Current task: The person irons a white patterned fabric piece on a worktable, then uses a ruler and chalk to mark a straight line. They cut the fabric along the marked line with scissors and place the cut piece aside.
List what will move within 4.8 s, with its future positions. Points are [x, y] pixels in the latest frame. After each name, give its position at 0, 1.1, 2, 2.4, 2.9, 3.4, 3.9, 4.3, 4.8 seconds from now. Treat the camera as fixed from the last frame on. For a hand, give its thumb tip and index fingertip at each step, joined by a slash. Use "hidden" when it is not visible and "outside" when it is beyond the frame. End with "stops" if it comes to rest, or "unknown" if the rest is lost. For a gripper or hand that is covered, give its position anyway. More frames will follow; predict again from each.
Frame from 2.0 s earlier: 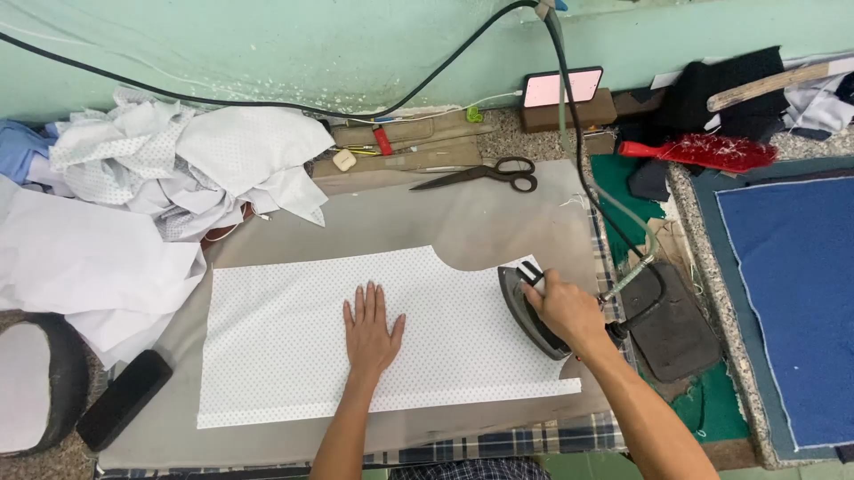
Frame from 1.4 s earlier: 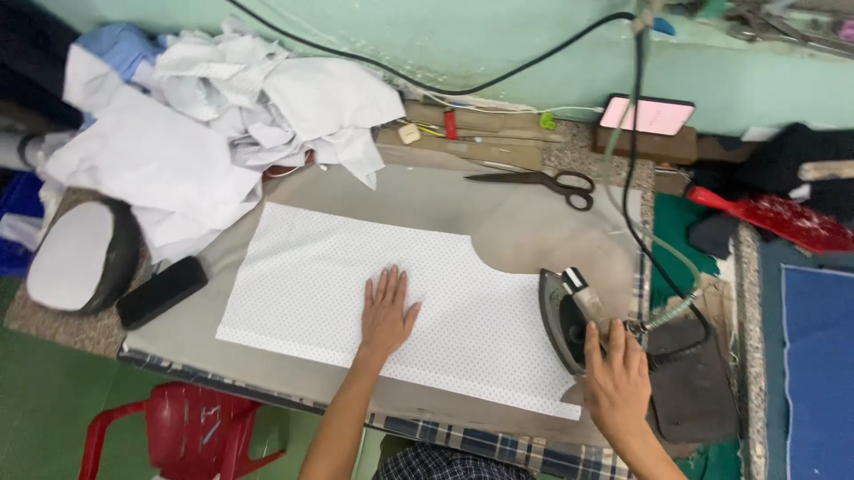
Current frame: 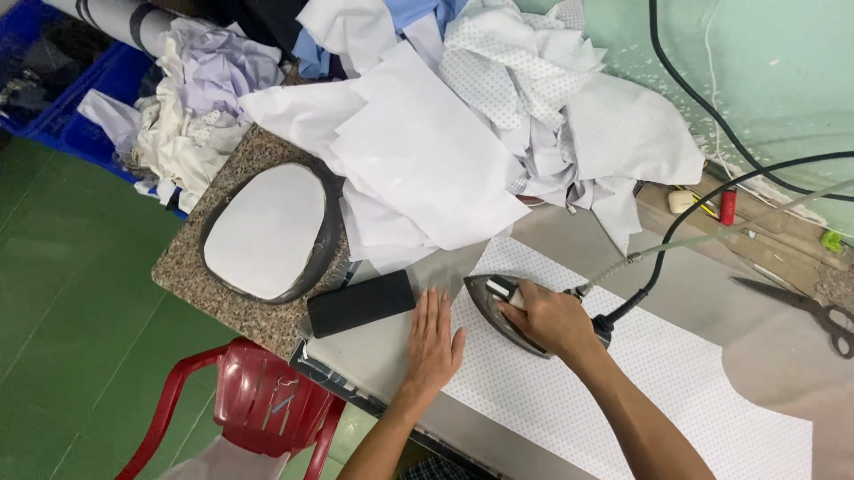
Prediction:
steam iron: [523, 316] [541, 305] [753, 466] [746, 466] [613, 407] [531, 290] [629, 325] [718, 378] [727, 384]
black rectangular block: [362, 303] [360, 306] [609, 403] [490, 339] [447, 346] [447, 342] [520, 266] [536, 263] [533, 263]
left hand: [462, 329]/[446, 295] [395, 341]/[380, 297] [624, 439]/[644, 416] [516, 368]/[517, 337] [478, 359]/[461, 332] [474, 355]/[457, 328] [535, 289]/[550, 261] [556, 290]/[565, 260] [551, 288]/[559, 259]
right hand: [504, 310]/[522, 292] [522, 287]/[545, 283] [754, 479]/[788, 455] [758, 470]/[775, 434] [602, 397]/[612, 368] [517, 265]/[543, 262] [630, 285]/[647, 304] [734, 345]/[745, 366] [741, 350]/[751, 371]

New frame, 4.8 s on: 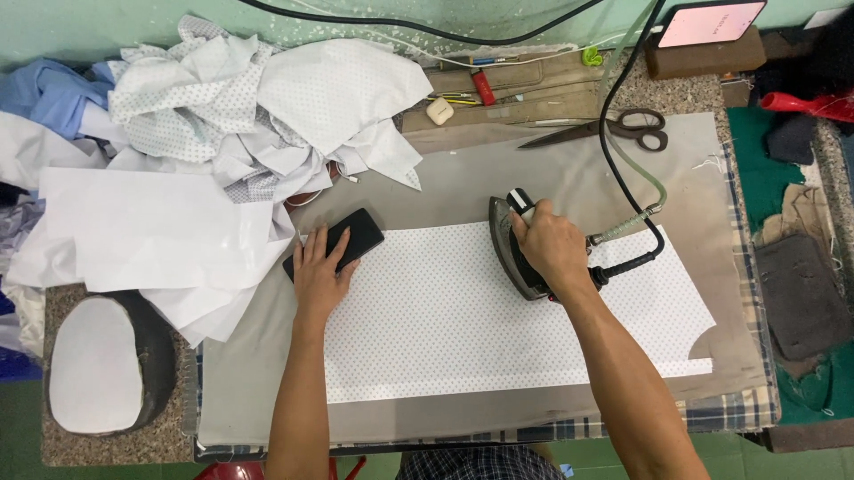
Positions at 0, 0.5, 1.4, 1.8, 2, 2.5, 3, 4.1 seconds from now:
steam iron: [523, 251] [486, 311] [353, 401] [508, 355] [601, 339] [701, 294] [629, 302] [605, 257]
black rectangular block: [334, 247] [330, 250] [330, 250] [333, 250] [340, 249] [580, 353] [377, 314] [448, 263]
left hand: [357, 259]/[349, 231] [386, 354]/[356, 329] [260, 390]/[222, 381] [375, 271]/[344, 235] [371, 257]/[350, 227] [606, 380]/[621, 343] [402, 309]/[377, 289] [464, 285]/[466, 239]
right hand: [512, 217]/[539, 226] [462, 295]/[491, 278] [329, 422]/[348, 390] [486, 351]/[508, 335] [585, 328]/[605, 313] [686, 282]/[702, 268] [603, 307]/[612, 285] [587, 225]/[607, 233]

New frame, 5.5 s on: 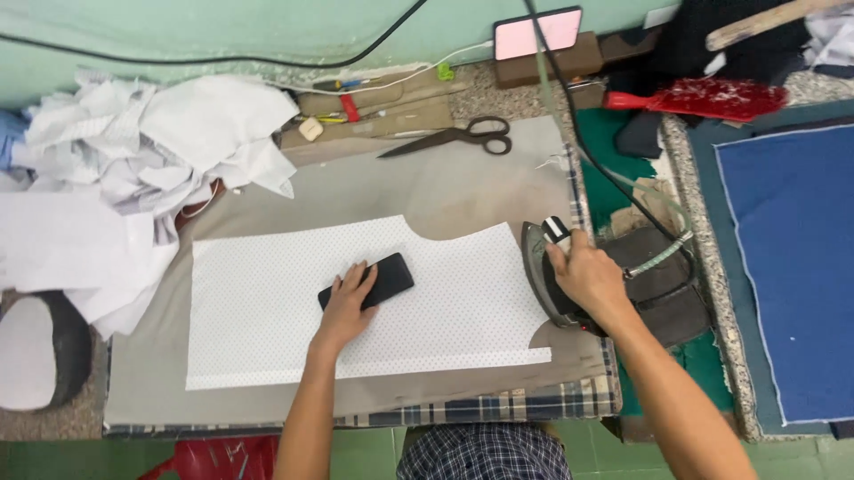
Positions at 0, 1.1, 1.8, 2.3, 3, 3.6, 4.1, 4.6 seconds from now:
steam iron: [558, 277] [508, 364] [617, 303] [408, 342] [309, 385] [242, 391] [258, 389] [237, 395]
black rectangular block: [367, 284] [403, 360] [544, 363] [465, 388] hidden hidden hidden hidden
left hand: [375, 308]/[377, 267] [412, 386]/[428, 340] [560, 389]/[569, 342] [335, 378]/[315, 352] [210, 409]/[184, 393] [209, 403]/[179, 392] [440, 393]/[435, 388] unknown
right hand: [549, 249]/[574, 246] [494, 387]/[505, 362] [609, 294]/[605, 251] [406, 343]/[405, 309] [300, 389]/[305, 354] [225, 397]/[239, 363] [232, 394]/[245, 362] [209, 402]/[231, 367]

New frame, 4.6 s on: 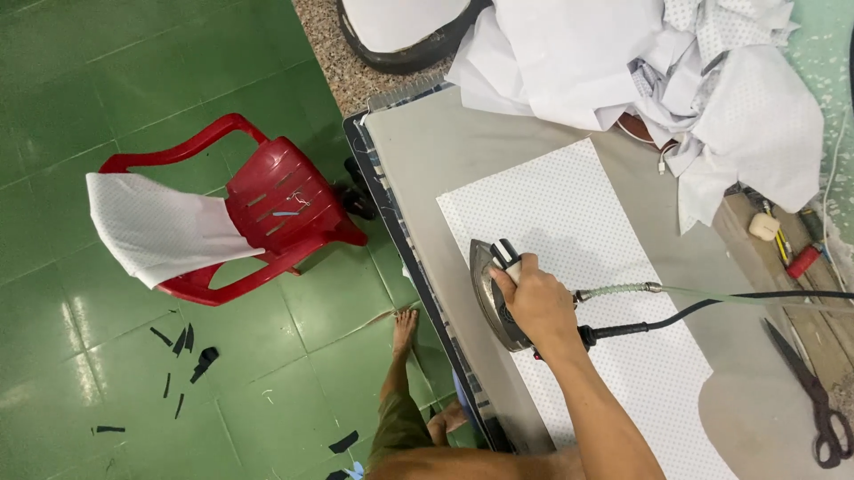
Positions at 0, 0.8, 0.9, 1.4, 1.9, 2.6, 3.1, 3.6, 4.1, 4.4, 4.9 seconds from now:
steam iron: [504, 296] [449, 206] [447, 202] [442, 193] [443, 194] [530, 190] [595, 293] outside outside stops
black rectangular block: hidden [504, 303] [501, 296] [501, 287] [502, 288] [465, 219] [533, 194] [617, 367] outside outside outside
right hand: [494, 273]/[522, 270] [427, 165]/[457, 166] [425, 161]/[455, 162] [417, 150]/[447, 150] [416, 151]/[448, 149] [523, 147]/[550, 147] [631, 251]/[645, 277] outside outside outside outside

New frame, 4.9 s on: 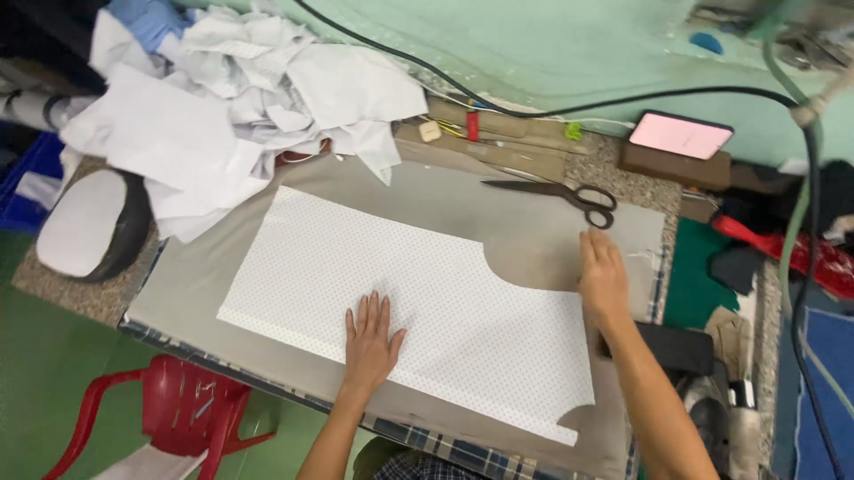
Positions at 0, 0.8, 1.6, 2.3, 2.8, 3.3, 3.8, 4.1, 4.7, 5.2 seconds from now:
white dotted fabric panel: [414, 309] [414, 309] [424, 311] [456, 324] stops
large black scissors: [558, 191] [538, 241] [444, 341] [483, 347] [484, 354] [503, 297] [514, 257] stops
blue tailor's chalk: [706, 43] [706, 43] [706, 43] [706, 43] [706, 43] [706, 43] [706, 43] [706, 43] [640, 168] [464, 261]
left hand: [405, 330]/[387, 298] [186, 337]/[183, 333] [328, 313]/[328, 313] [414, 360]/[412, 325] [414, 302]/[409, 266] [428, 301]/[420, 266] [430, 289]/[417, 255] [430, 285]/[418, 253] [430, 286]/[417, 255] [287, 198]/[281, 164]
right hand: [598, 263]/[587, 233] [526, 286]/[554, 263] [424, 375]/[427, 382] [463, 393]/[484, 383] [451, 387]/[484, 382] [484, 342]/[512, 328] [548, 279]/[541, 256] [686, 88]/[727, 44] [632, 165]/[641, 166] [467, 266]/[469, 260]

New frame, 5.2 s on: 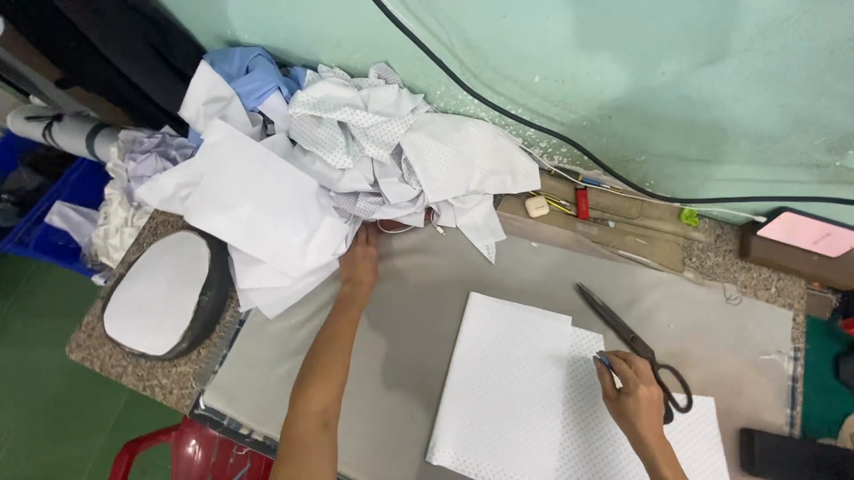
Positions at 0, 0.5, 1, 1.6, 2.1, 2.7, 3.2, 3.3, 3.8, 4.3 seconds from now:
large black scissors: [639, 347] [639, 347] [639, 347] [639, 347] [639, 347] [639, 347] [628, 337] [636, 330] [669, 327] [669, 327]
blue tailor's chalk: [603, 360] [550, 378] [559, 405] [574, 410] [638, 441] outside [644, 353] [644, 340] [656, 444] [650, 476]
wooden ruler: hidden hidden hidden [392, 313] [403, 412] outside [422, 467] [419, 466] [521, 437] [540, 401]
left hand: [371, 255]/[371, 221] [360, 225]/[366, 220] [355, 226]/[356, 221] [371, 314]/[381, 310] [401, 429]/[407, 415] outside outside outside [528, 447]/[522, 441] [542, 395]/[535, 396]
right hand: [599, 361]/[601, 355] [546, 379]/[550, 373] [552, 407]/[558, 400] [566, 407]/[570, 408] [628, 437]/[616, 446] outside [637, 352]/[631, 363] [638, 340]/[637, 355] [652, 444]/[648, 442] [641, 474]/[633, 475]

